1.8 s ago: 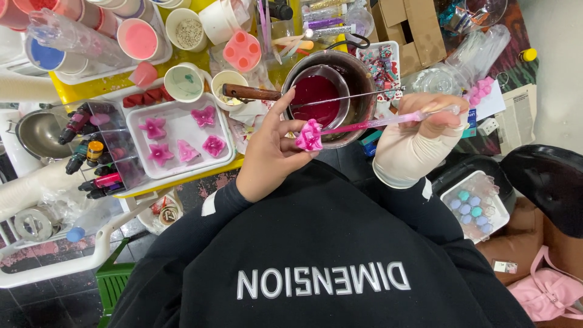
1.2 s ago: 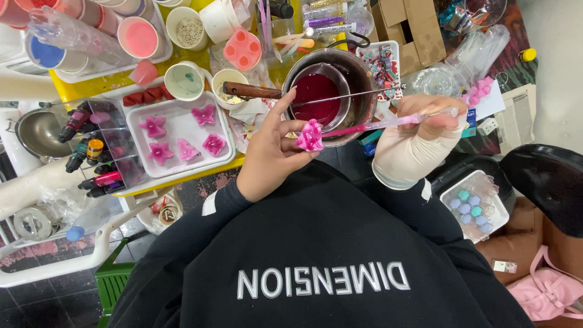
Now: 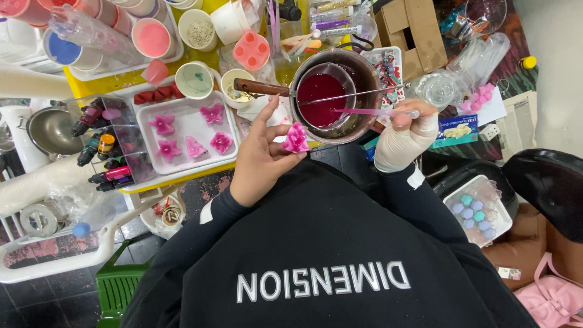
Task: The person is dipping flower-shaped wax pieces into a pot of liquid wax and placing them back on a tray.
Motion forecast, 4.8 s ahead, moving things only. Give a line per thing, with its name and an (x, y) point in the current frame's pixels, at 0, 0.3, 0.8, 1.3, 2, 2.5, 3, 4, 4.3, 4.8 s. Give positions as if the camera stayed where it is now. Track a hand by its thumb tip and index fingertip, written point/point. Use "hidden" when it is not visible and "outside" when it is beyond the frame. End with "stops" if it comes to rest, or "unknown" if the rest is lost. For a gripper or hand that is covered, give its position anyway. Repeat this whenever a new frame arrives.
pink triangular wax flower: (296, 139) (289, 142) (272, 142) (263, 139) (245, 142) (202, 151) (210, 144) (206, 143) (205, 145) (186, 121)
plastic pipette: (377, 112) (368, 116) (342, 126) (322, 121) (315, 108) stops
left hand: (300, 155)/(274, 97) (292, 159)/(264, 99) (272, 159)/(244, 103) (259, 156)/(233, 100) (237, 159)/(213, 100) (185, 175)/(158, 116) (181, 177)/(156, 122) (168, 146)/(173, 121) (172, 148)/(172, 119) (138, 164)/(154, 146)
right hand: (398, 120)/(407, 111) (387, 117)/(393, 121) (333, 153)/(345, 137) (325, 142)/(326, 131) (268, 180)/(268, 162) (187, 174)/(166, 133) (199, 162)/(173, 131) (190, 160)/(167, 130) (185, 160)/(156, 134) (173, 133)/(152, 111)

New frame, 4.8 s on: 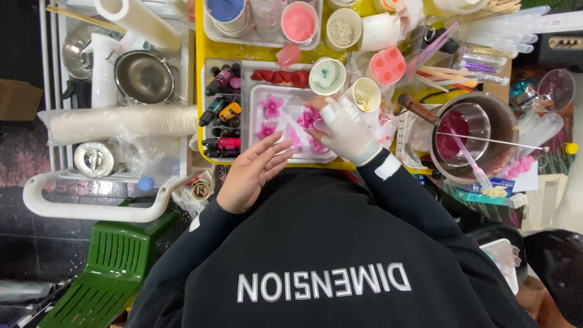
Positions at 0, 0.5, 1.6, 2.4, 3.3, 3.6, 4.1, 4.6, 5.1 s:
pink triangular wax flower: (308, 118) (296, 113) stops
pale pink triangular wax flower: (294, 139) (294, 139) (294, 139) (294, 139) (294, 139) (294, 139) (294, 139) (294, 129) (342, 148)
plastic pipette: (468, 157) (468, 157) (468, 157) (468, 157) (494, 148) (489, 156) (486, 153) (491, 156) (492, 161)
left hand: (269, 148)/(280, 135) (263, 156)/(280, 142) (386, 159)/(422, 172) (396, 143)/(423, 146) (310, 143)/(305, 138) (302, 152)/(287, 133) (304, 143)/(289, 129) (304, 139)/(286, 125) (349, 160)/(340, 142)
right hand: (309, 129)/(308, 105) (297, 123)/(293, 100) (436, 167)/(446, 164) (488, 146)/(503, 147) (504, 159)/(514, 156) (502, 166)/(507, 159) (492, 168)/(506, 158) (503, 161)/(511, 157) (498, 163)/(511, 168)

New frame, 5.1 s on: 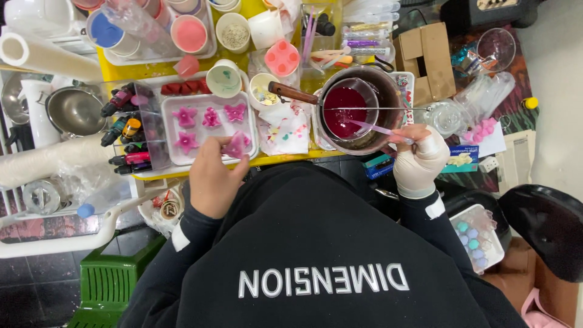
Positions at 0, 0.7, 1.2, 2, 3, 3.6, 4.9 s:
pale pink triangular wax flower: (237, 146) (286, 154) (300, 150) (321, 145) (327, 145) stops
plastic pipette: (381, 130) (383, 129) (382, 130) (405, 135) (414, 134) (446, 135) (403, 160)
left hand: (245, 157)/(228, 141) (292, 169)/(283, 139) (311, 168)/(302, 129) (326, 163)/(326, 124) (338, 162)/(338, 118) (347, 160)/(347, 118) (341, 162)/(340, 119)
right hand: (389, 131)/(398, 134) (394, 130)/(398, 134) (385, 137)/(394, 130) (419, 144)/(424, 133) (435, 140)/(438, 132) (503, 151)/(498, 139) (435, 190)/(440, 171)

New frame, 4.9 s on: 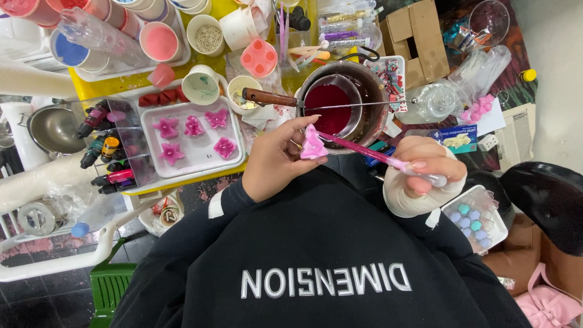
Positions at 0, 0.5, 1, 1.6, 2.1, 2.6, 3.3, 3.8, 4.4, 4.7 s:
pale pink triangular wax flower: (312, 145) (313, 145) (313, 145) (311, 145) (312, 144) (311, 144) (309, 161) (309, 162) (310, 161) (310, 157)
plastic pipette: (381, 158) (379, 159) (378, 159) (382, 164) (389, 168) (382, 167) (378, 141) (377, 142) (386, 143) (405, 140)
left hand: (322, 162)/(316, 117) (322, 163)/(317, 117) (322, 163)/(317, 117) (320, 163)/(315, 116) (321, 163)/(314, 116) (321, 163)/(316, 116) (310, 182)/(326, 134) (311, 182)/(325, 135) (311, 183)/(327, 134) (313, 179)/(324, 131)
right hand: (415, 188)/(422, 165) (410, 187)/(416, 166) (407, 189)/(414, 167) (413, 193)/(419, 171) (430, 200)/(432, 177) (415, 195)/(417, 171) (425, 134)/(409, 131) (418, 139)/(407, 133) (437, 142)/(424, 135) (471, 143)/(449, 139)

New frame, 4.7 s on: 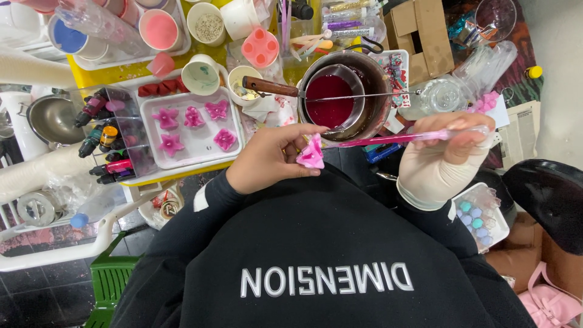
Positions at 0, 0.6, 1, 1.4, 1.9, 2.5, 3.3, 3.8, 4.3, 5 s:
pale pink triangular wax flower: (312, 153) (309, 139) (309, 138) (307, 137) (310, 134) (311, 137) (312, 137) (310, 138) (310, 138) (315, 150)
plastic pipette: (408, 138) (397, 147) (395, 147) (403, 148) (398, 148) (389, 150) (391, 150) (396, 151) (392, 150) (412, 140)
left hand: (314, 176)/(326, 127) (320, 158)/(314, 113) (320, 157)/(314, 110) (318, 155)/(312, 109) (323, 151)/(312, 107) (319, 156)/(315, 108) (320, 157)/(315, 109) (320, 156)/(314, 108) (319, 157)/(314, 110) (323, 171)/(325, 121)
right hand: (476, 140)/(454, 136) (454, 158)/(444, 144) (449, 161)/(439, 145) (466, 165)/(452, 150) (454, 161)/(449, 146) (439, 162)/(430, 144) (441, 164)/(431, 146) (454, 164)/(441, 149) (442, 164)/(432, 147) (482, 153)/(463, 144)

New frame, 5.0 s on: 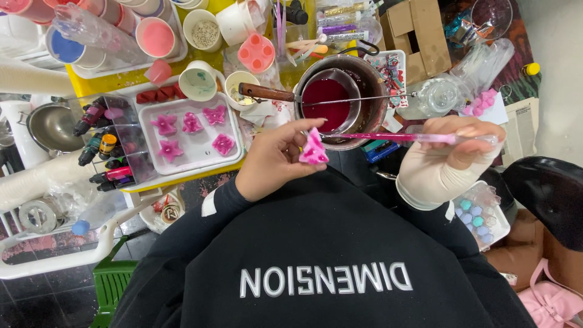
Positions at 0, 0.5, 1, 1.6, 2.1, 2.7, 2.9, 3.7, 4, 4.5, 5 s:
pale pink triangular wax flower: (313, 149) (315, 154) (315, 154) (315, 153) (295, 149) (276, 151) (272, 152) (270, 145) (273, 146) (278, 144) (287, 143)
plastic pipette: (410, 138) (399, 135) (399, 138) (414, 131) (386, 119) (365, 113) (366, 113) (369, 115) (358, 112) (361, 116) (391, 110)
left hand: (321, 170)/(323, 120) (322, 176)/(326, 126) (322, 176)/(326, 125) (321, 174)/(324, 124) (304, 168)/(301, 122) (289, 168)/(279, 127) (284, 167)/(274, 127) (283, 161)/(273, 120) (285, 162)/(275, 120) (289, 161)/(280, 118) (298, 160)/(291, 116)
right hand: (480, 150)/(461, 140) (459, 145)/(445, 137) (458, 149)/(449, 134) (484, 145)/(474, 136) (412, 123)/(416, 120) (378, 110)/(383, 120) (380, 110)/(384, 120) (388, 114)/(391, 121) (370, 110)/(373, 118) (360, 123)/(373, 115) (417, 112)/(416, 103)

